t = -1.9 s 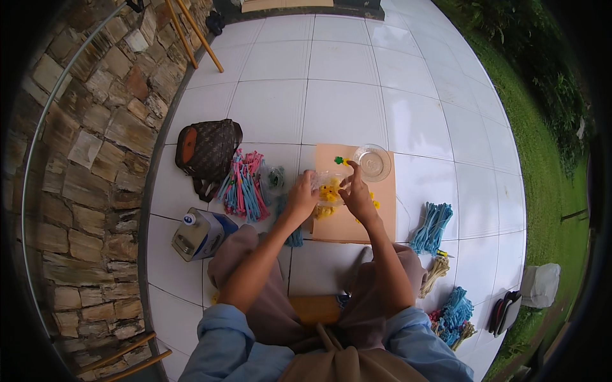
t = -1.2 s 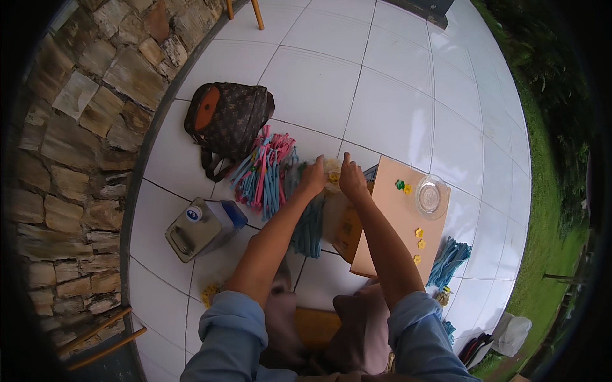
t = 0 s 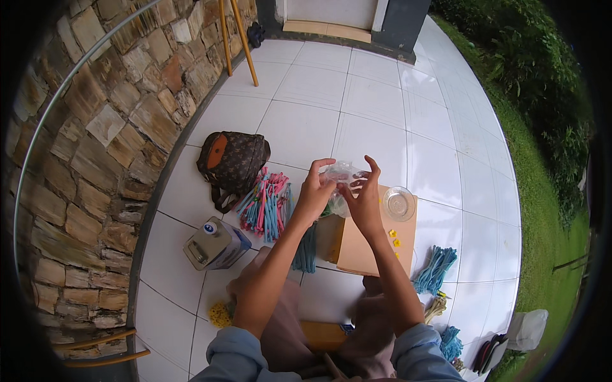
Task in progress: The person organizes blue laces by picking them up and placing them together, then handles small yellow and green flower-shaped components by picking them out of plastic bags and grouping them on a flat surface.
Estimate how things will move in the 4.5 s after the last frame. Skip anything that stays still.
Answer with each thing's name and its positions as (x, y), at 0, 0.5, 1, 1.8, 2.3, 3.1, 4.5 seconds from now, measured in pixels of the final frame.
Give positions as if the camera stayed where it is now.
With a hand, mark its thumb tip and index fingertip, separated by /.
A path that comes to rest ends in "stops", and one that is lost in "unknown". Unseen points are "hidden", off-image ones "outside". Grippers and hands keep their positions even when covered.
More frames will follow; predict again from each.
clear plastic bag of green flowers: (340, 183) (379, 242) (366, 219) (357, 234) (360, 233) (361, 234) (352, 235)
left hand: (334, 183)/(333, 165) (381, 217)/(383, 219) (357, 201)/(359, 207) (360, 225)/(352, 212) (352, 235)/(358, 224) (357, 232)/(363, 223) (385, 242)/(385, 240)
right hand: (344, 184)/(365, 159) (414, 219)/(406, 209) (381, 221)/(387, 205) (367, 237)/(380, 213) (371, 234)/(373, 221) (371, 228)/(377, 214) (402, 246)/(406, 231)

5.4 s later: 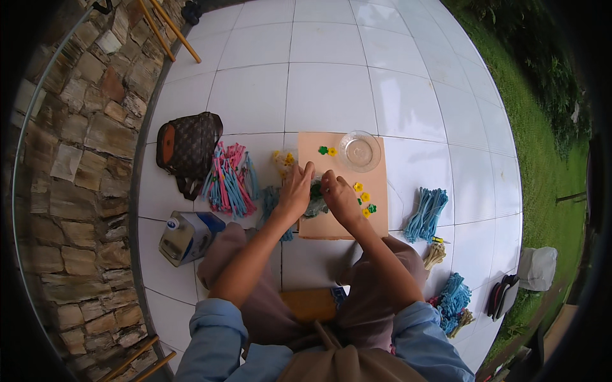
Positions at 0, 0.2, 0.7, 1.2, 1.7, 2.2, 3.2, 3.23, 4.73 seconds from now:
clear plastic bag of green flowers: (316, 198) (314, 201) (319, 194) (323, 194) (323, 194) (323, 194) (323, 194) (323, 194) (268, 169)
left hand: (309, 189)/(309, 174) (305, 190)/(309, 184) (309, 183)/(311, 177) (321, 190)/(319, 182) (317, 189)/(314, 185) (322, 182)/(320, 178) (366, 190)/(367, 186) (366, 190)/(367, 186) (273, 175)/(257, 160)
right hand: (326, 189)/(327, 181) (320, 191)/(319, 184) (333, 181)/(342, 167) (335, 185)/(345, 169) (333, 188)/(338, 174) (338, 183)/(345, 167) (380, 193)/(385, 184) (380, 193)/(385, 184) (277, 169)/(274, 150)

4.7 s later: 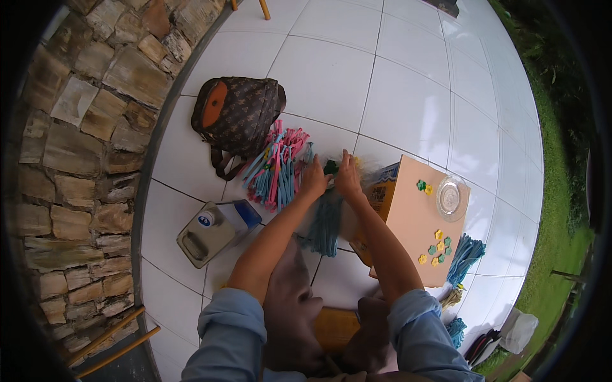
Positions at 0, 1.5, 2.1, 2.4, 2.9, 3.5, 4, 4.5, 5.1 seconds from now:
small yellow flower piece: (438, 234) (420, 219) (445, 188) (463, 187) (465, 187) (426, 209) stops
small yellow flower piece: (441, 245) (441, 245) (441, 245) (441, 245) (441, 245) (441, 245) (444, 223) (446, 199) (440, 183)
left hand: (330, 176)/(316, 154) (418, 219)/(417, 212) (446, 187)/(443, 183) (463, 190)/(463, 180) (464, 190)/(463, 183) (404, 192)/(406, 189) (407, 182)/(408, 173) (438, 198)/(435, 194) (435, 182)/(428, 179)
right hand: (340, 173)/(343, 150) (444, 211)/(446, 191) (455, 209)/(456, 192) (474, 219)/(484, 200) (473, 217)/(480, 196) (441, 234)/(447, 221) (436, 235)/(437, 225) (455, 205)/(461, 191) (444, 209)/(441, 194)

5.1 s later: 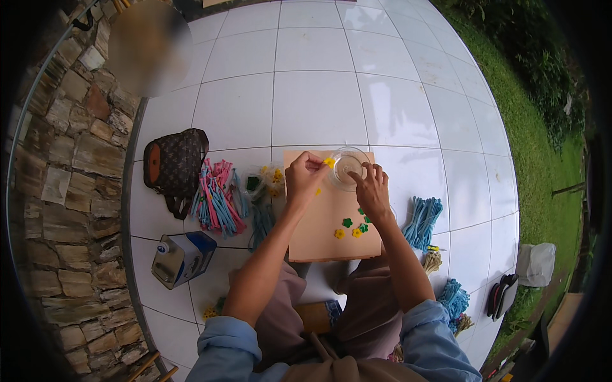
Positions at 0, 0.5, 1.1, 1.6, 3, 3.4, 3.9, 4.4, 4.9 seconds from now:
small yellow flower piece: (329, 162) (335, 162) (343, 161) (343, 160) hidden hidden hidden hidden hidden
small green flower piece: (347, 223) (347, 223) (347, 223) (347, 223) (350, 184) (332, 167) (330, 165) (338, 167) (338, 164)
left hand: (325, 164)/(320, 164) (330, 163)/(326, 163) (338, 163)/(337, 164) (338, 163)/(339, 163) (346, 186)/(344, 183) (330, 169)/(324, 168) (327, 166)/(322, 166) (332, 166)/(333, 169) (333, 164)/(334, 166)
right hand: (361, 184)/(351, 172) (374, 172)/(367, 154) (362, 179)/(349, 163) (364, 176)/(351, 162) (350, 183)/(364, 170) (360, 184)/(354, 169) (361, 186)/(350, 172) (356, 181)/(345, 166) (357, 180)/(345, 165)

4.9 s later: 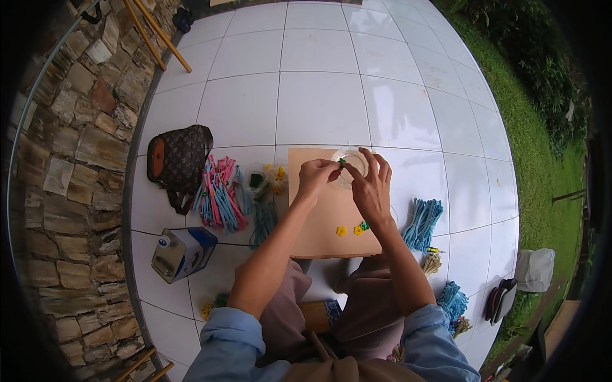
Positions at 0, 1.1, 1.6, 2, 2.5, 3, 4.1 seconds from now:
small yellow flower piece: (341, 231) (342, 230) (339, 196) (335, 169) (339, 164) (341, 164) (299, 184)
small green flower piece: (341, 162) (305, 191) stops
left hand: (336, 163)/(337, 165) (343, 230)/(341, 219) (340, 200)/(336, 194) (330, 168)/(330, 161) (334, 164)/(323, 156) (334, 165)/(320, 160) (337, 184)/(332, 180)
right hand: (360, 179)/(348, 163) (366, 186)/(361, 176) (361, 187)/(350, 172) (370, 175)/(363, 158) (360, 185)/(345, 165) (361, 185)/(346, 165) (361, 231)/(356, 220)

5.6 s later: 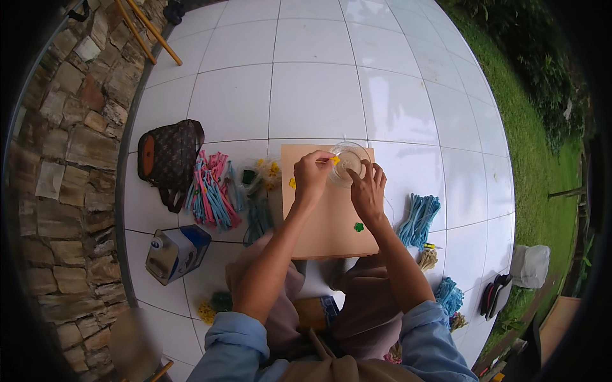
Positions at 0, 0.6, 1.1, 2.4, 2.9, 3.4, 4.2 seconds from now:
small yellow flower piece: (335, 159) (338, 159) (343, 158) hidden (329, 207) stops
small green flower piece: (360, 207) (360, 207) hidden (358, 202) (343, 166) (327, 141) (329, 144)
left hand: (331, 161)/(332, 158) (331, 158)/(331, 154) (338, 159)/(337, 156) (332, 190)/(333, 187) (340, 167)/(336, 162) (324, 143)/(320, 140) (326, 145)/(323, 143)
right hand: (356, 183)/(350, 169) (366, 174)/(357, 159) (360, 178)/(348, 162) (361, 201)/(363, 191) (353, 180)/(357, 165) (344, 188)/(347, 169) (345, 188)/(352, 171)

